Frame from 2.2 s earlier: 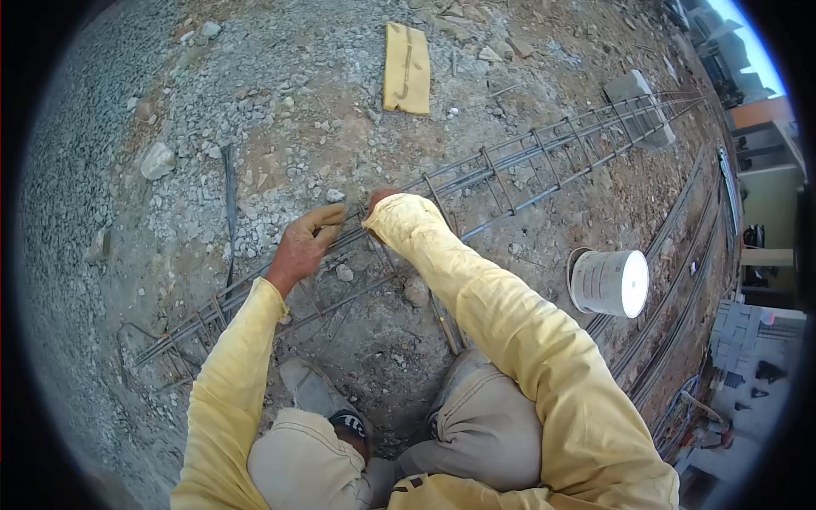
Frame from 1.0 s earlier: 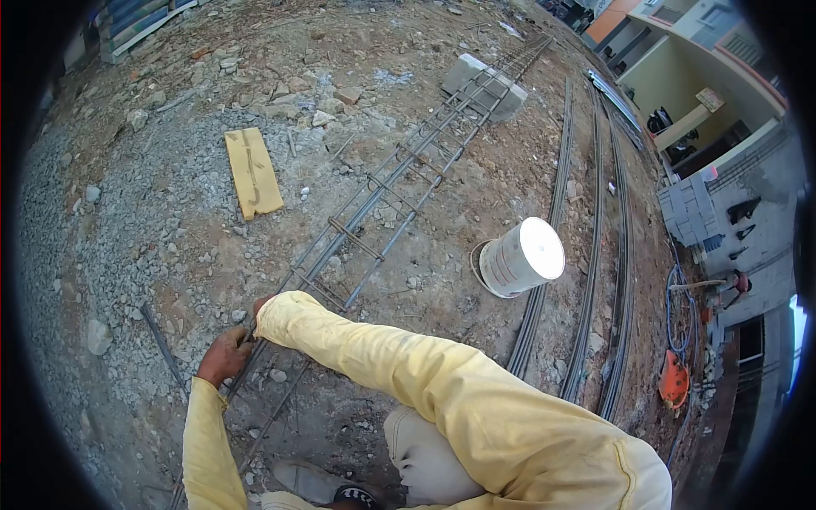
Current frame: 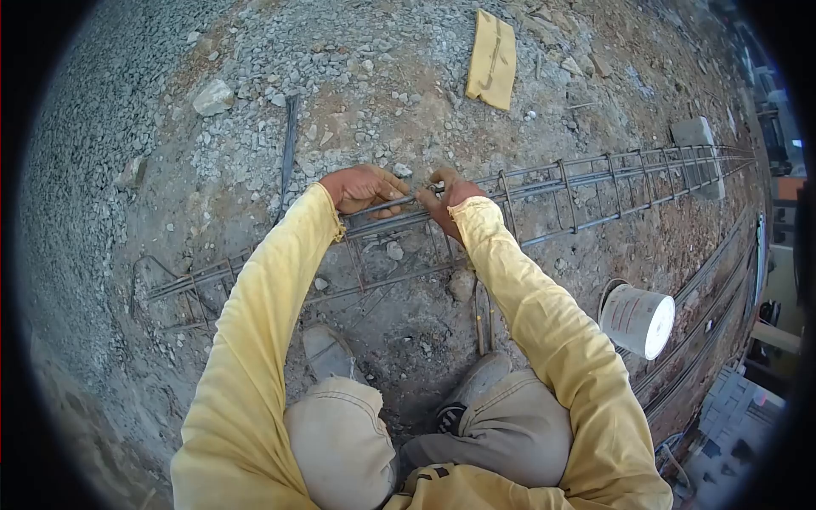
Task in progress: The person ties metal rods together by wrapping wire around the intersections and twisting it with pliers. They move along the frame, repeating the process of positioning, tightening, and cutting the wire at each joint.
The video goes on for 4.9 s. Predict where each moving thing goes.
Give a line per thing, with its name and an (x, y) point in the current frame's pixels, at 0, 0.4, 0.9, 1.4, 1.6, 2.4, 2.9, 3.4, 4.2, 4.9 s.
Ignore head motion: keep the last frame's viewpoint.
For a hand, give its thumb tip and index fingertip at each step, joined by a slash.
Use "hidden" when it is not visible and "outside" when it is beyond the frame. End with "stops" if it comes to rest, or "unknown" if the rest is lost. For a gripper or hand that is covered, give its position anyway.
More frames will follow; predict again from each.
left hand: (398, 194)/(406, 195) (408, 200)/(411, 212) (419, 199)/(410, 206) (425, 167)/(426, 172) (413, 159)/(413, 166) (417, 165)/(413, 158) (422, 174)/(417, 161) (428, 183)/(421, 164) (430, 188)/(429, 182) (430, 203)/(444, 185)
right hand: (421, 196)/(439, 185) (421, 199)/(437, 187) (424, 198)/(437, 186) (434, 202)/(431, 183) (401, 201)/(403, 188) (417, 209)/(415, 205) (440, 196)/(449, 200) (449, 179)/(454, 184) (452, 243)/(457, 236) (542, 282)/(545, 277)

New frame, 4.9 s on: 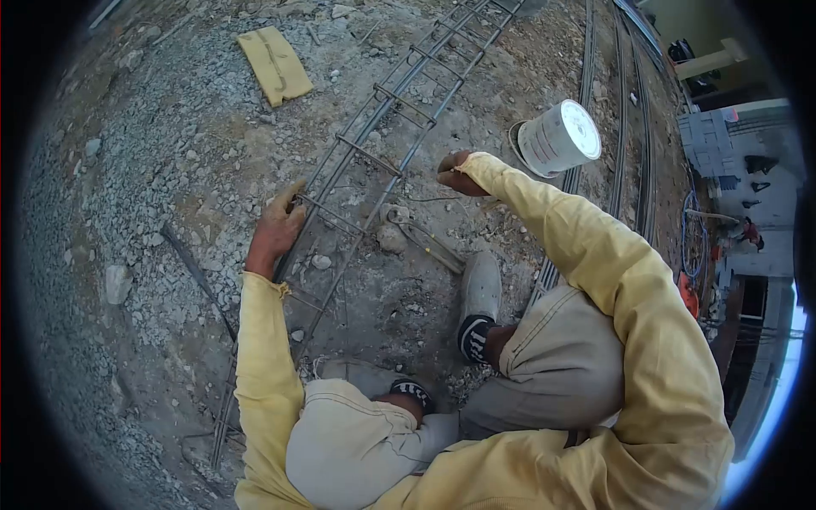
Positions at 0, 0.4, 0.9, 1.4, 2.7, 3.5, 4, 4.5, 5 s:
long-handled steel pliers: (426, 240) (424, 239) (457, 205) (398, 98) (290, 176) (278, 180) (308, 191) (298, 192) (284, 189)
piece of thin tie wire: (426, 199) (415, 191) (401, 187) (398, 186) (355, 190) (356, 218) (354, 215) (262, 134) (280, 156)
left hand: (303, 207)/(302, 184) (303, 207)/(299, 191) (302, 207)/(297, 191) stops
right hand: (440, 181)/(442, 175) (423, 247)/(430, 226) (449, 204)/(455, 210) (399, 94)/(399, 94) (313, 141)/(308, 134) (306, 160)/(307, 137) (353, 206)/(361, 180) (327, 197)/(338, 155) (305, 184)/(320, 161)

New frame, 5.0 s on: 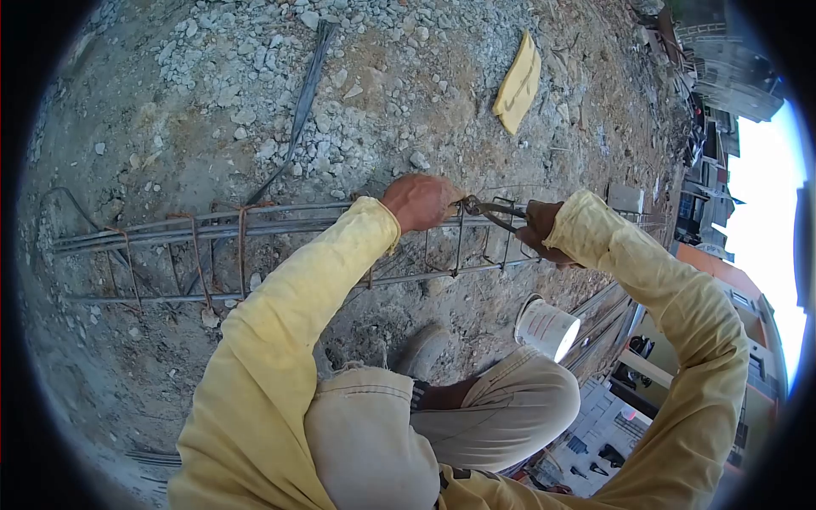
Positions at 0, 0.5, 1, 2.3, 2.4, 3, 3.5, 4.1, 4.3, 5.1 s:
long-handled steel pliers: (505, 214) (508, 213) (508, 211) (509, 198) (506, 192) (505, 216) (511, 199) (508, 195) (507, 202) (507, 201)
piece of thin tie wire: (516, 186) (505, 237) (491, 285) (498, 128) (506, 133) hidden hidden (519, 269) (502, 280) (509, 133)
right hand: (521, 236)/(539, 238) (530, 248)/(548, 217) (534, 232)/(550, 222) (538, 208)/(555, 189) (536, 200)/(556, 180) (536, 260)/(550, 258) (548, 227)/(553, 187) (541, 211)/(553, 195) (547, 234)/(559, 206) (535, 216)/(560, 205)

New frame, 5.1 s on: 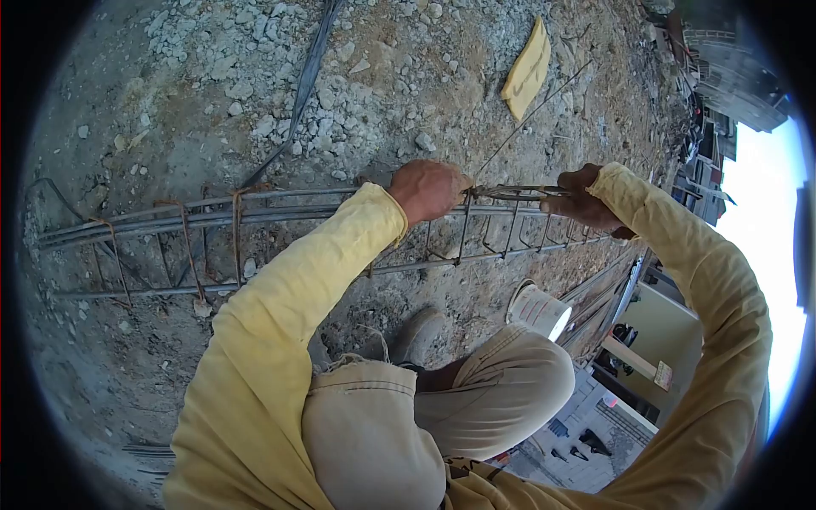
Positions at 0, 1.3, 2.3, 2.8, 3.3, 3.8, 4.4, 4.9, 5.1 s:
long-handled steel pliers: (518, 193) (524, 203) (492, 261) stops
piece of thin tie wire: (524, 122) (525, 272) (509, 278) hidden hidden hidden hidden hidden hidden
left hand: (460, 196)/(463, 185) (482, 216)/(496, 172) (496, 276)/(474, 267) (362, 321)/(356, 310) (249, 396)/(269, 379) (290, 340)/(308, 345) (329, 331)/(343, 331) (381, 311)/(367, 302) (395, 293)/(375, 283)
right hand: (546, 210)/(569, 200) (546, 205)/(562, 230) (566, 276)/(574, 258) (446, 219)/(446, 210) (304, 315)/(299, 308) (328, 296)/(320, 296) (367, 309)/(358, 305) (392, 279)/(389, 276) (409, 256)/(404, 252)

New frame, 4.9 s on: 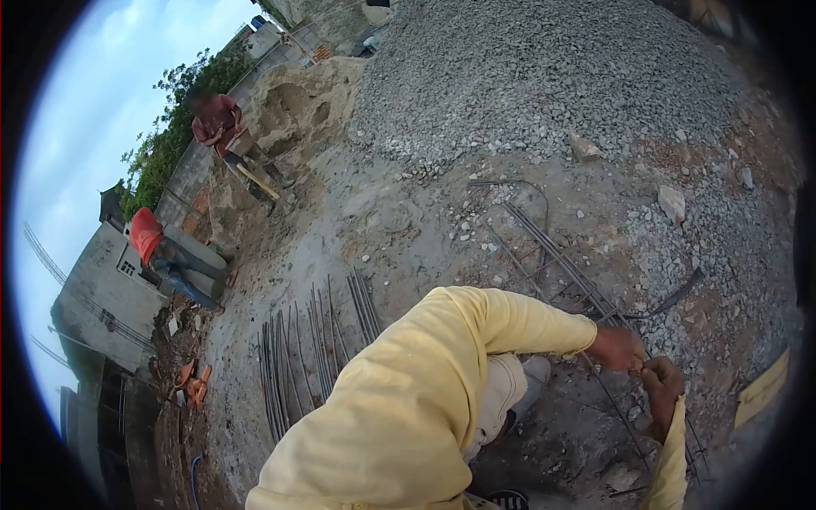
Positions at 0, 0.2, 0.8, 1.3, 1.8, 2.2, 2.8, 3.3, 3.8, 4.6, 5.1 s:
piece of thin tie wire: hidden hidden (663, 413) (602, 429) (599, 407) (607, 410) stops
left hand: (635, 367)/(627, 371) (644, 369)/(637, 369) (689, 388)/(679, 389) (617, 408)/(613, 403) (621, 409)/(614, 405) (622, 409)/(630, 395) (610, 413)/(620, 411) (611, 414)/(620, 400) (608, 407)/(610, 395) (620, 394)/(615, 392) (611, 406)/(620, 407)
right hand: (646, 368)/(644, 370) (655, 376)/(653, 377) (663, 442)/(659, 440) (607, 451)/(604, 446) (619, 417)/(620, 409) (617, 414)/(618, 408) (608, 414)/(611, 409) (606, 415)/(610, 410) (609, 420)/(619, 409) (617, 418)/(615, 410) (607, 425)/(616, 418)

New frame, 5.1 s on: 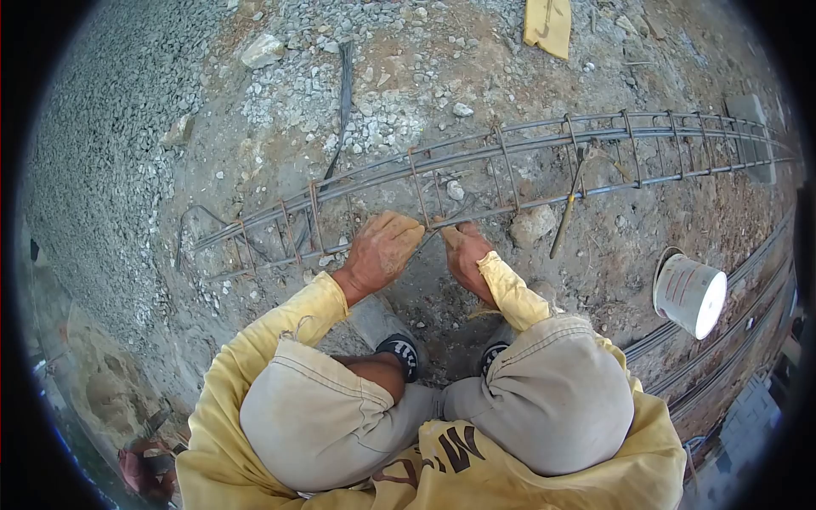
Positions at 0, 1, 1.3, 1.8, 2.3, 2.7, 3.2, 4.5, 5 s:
long-handled steel pliers: (569, 204) (569, 204) (569, 204) (569, 204) (569, 204) (569, 204) (569, 204) (708, 214) (504, 255)
piece of thin tie wire: (426, 240) (418, 243) (404, 256) (407, 251) (405, 258) (401, 260) (408, 252) (408, 257) (400, 265)
left hand: (413, 242)/(421, 232) (424, 229)/(417, 236) (423, 205)/(420, 232) (426, 223)/(427, 227) (427, 229)/(429, 229) (427, 231)/(426, 233) (429, 230)/(426, 232) (433, 218)/(435, 227) (430, 221)/(435, 224)
right hand: (447, 238)/(445, 221) (429, 256)/(422, 246) (435, 224)/(433, 217) (438, 220)/(438, 213) (416, 272)/(413, 261) (431, 222)/(433, 216) (461, 252)/(467, 247) (721, 266)/(700, 254) (500, 281)/(494, 259)

